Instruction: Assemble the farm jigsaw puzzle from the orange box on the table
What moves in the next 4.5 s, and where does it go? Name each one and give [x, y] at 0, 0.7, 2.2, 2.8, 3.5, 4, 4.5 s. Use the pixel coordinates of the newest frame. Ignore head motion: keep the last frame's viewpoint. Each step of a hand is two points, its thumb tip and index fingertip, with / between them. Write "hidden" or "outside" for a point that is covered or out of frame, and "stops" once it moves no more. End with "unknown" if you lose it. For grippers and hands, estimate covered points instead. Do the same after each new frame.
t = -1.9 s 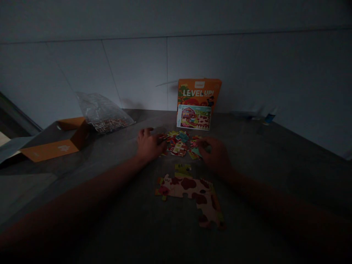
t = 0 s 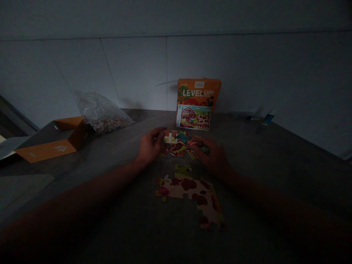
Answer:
green puzzle piece with white fence: [171, 137] [185, 153] [185, 153] [184, 153] [186, 150] hidden hidden
left hand: [164, 134]/[166, 130] [180, 155]/[183, 143] [179, 159]/[185, 145] [178, 158]/[184, 144] [167, 145]/[172, 144] [174, 158]/[183, 155] [158, 136]/[159, 132]
right hand: [193, 147]/[191, 142] [191, 150]/[190, 153] [192, 149]/[191, 156] [193, 150]/[194, 160] [192, 153]/[187, 150] [192, 160]/[184, 155] [193, 154]/[188, 146]

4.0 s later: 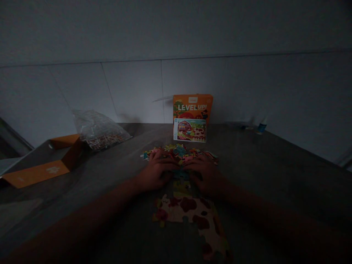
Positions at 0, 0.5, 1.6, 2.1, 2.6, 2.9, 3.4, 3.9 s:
dark red patterned puzzle piece: hidden hidden hidden [158, 148] [177, 165] [176, 166] [175, 168] hidden
left hand: [172, 174]/[181, 170] [155, 151]/[157, 146] [175, 168]/[179, 164] [154, 150]/[159, 148] [173, 171]/[176, 159] [174, 172]/[175, 161] [175, 175]/[177, 164] [176, 173]/[185, 164]
right hand: [191, 175]/[182, 170] [191, 168]/[186, 160] [189, 178]/[179, 164] [190, 175]/[183, 163] [190, 175]/[183, 164] [192, 171]/[184, 166] [193, 167]/[191, 162] [195, 167]/[185, 164]

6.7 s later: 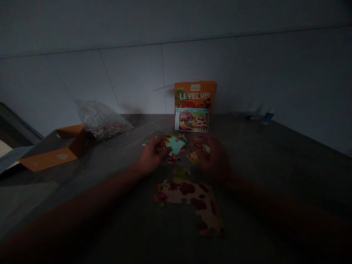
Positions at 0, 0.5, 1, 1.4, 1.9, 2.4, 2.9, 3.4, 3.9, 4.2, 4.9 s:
red and white striped puzzle piece: [200, 145] [199, 147] [200, 147] [202, 146] [185, 155] [187, 151] [186, 154] [190, 152] stops
left hand: [170, 148]/[169, 139] [164, 149]/[164, 139] [167, 151]/[171, 144] [167, 151]/[172, 145] [176, 162]/[184, 152] [175, 158]/[182, 150] [175, 160]/[183, 150] [169, 147]/[169, 143] [168, 150]/[168, 146] [172, 156]/[175, 148] [173, 158]/[177, 153]
right hand: [197, 150]/[195, 137] [202, 153]/[203, 140] [200, 153]/[202, 143] [205, 147]/[200, 144] [191, 155]/[182, 154] [192, 155]/[186, 147] [195, 155]/[187, 152] [197, 152]/[200, 140] [191, 155]/[192, 153] [193, 155]/[193, 149] [213, 160]/[221, 159]

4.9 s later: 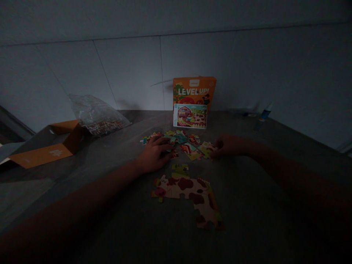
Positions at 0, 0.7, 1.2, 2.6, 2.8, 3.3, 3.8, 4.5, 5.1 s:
green and pink cow leg puzzle piece: [207, 150] [180, 150] [182, 152] [183, 161] [181, 161] [182, 185] [183, 210] [182, 209] [182, 207]
left hand: [171, 155]/[175, 150] [176, 158]/[175, 141] [178, 160]/[177, 143] [173, 157]/[182, 156] [170, 155]/[181, 154] [181, 179]/[182, 180] [180, 205]/[184, 198] [179, 221]/[196, 206] [175, 219]/[195, 188]
right hand: [211, 157]/[219, 155] [187, 151]/[192, 161] [187, 151]/[193, 161] [188, 159]/[192, 164] [187, 160]/[190, 166] [189, 160]/[192, 170] [187, 166]/[189, 171] stops

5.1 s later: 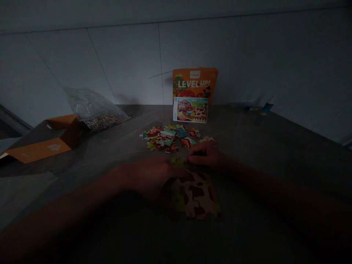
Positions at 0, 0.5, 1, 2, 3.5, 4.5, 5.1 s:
green and pink cow leg puzzle piece: [182, 199] [183, 201] [184, 202] [179, 202] [158, 206] stops
left hand: [175, 211]/[195, 181] [175, 215]/[196, 190] [175, 215]/[195, 189] [169, 217]/[188, 185] [155, 202]/[167, 194] [161, 191]/[152, 180] [161, 195]/[153, 182]
right hand: [187, 161]/[189, 164] [187, 161]/[189, 164] [186, 161]/[189, 165] [185, 173]/[183, 172] [187, 174]/[187, 174] [194, 148]/[197, 154] [207, 132]/[206, 136]

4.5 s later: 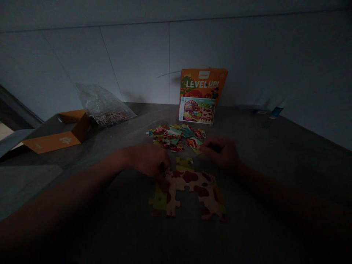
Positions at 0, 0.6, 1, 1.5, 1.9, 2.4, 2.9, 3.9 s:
left hand: [167, 189]/[158, 177] [167, 192]/[159, 179] [164, 184]/[159, 177] [165, 190]/[160, 179] [176, 177]/[165, 169] [174, 149]/[175, 137] [172, 144]/[173, 138] [176, 138]/[179, 133]
right hand: [201, 148]/[204, 154] [214, 132]/[213, 137] [199, 145]/[200, 140] [195, 149]/[197, 141] [195, 149]/[197, 139] [198, 150]/[199, 138] [197, 152]/[194, 139] [189, 150]/[190, 131]

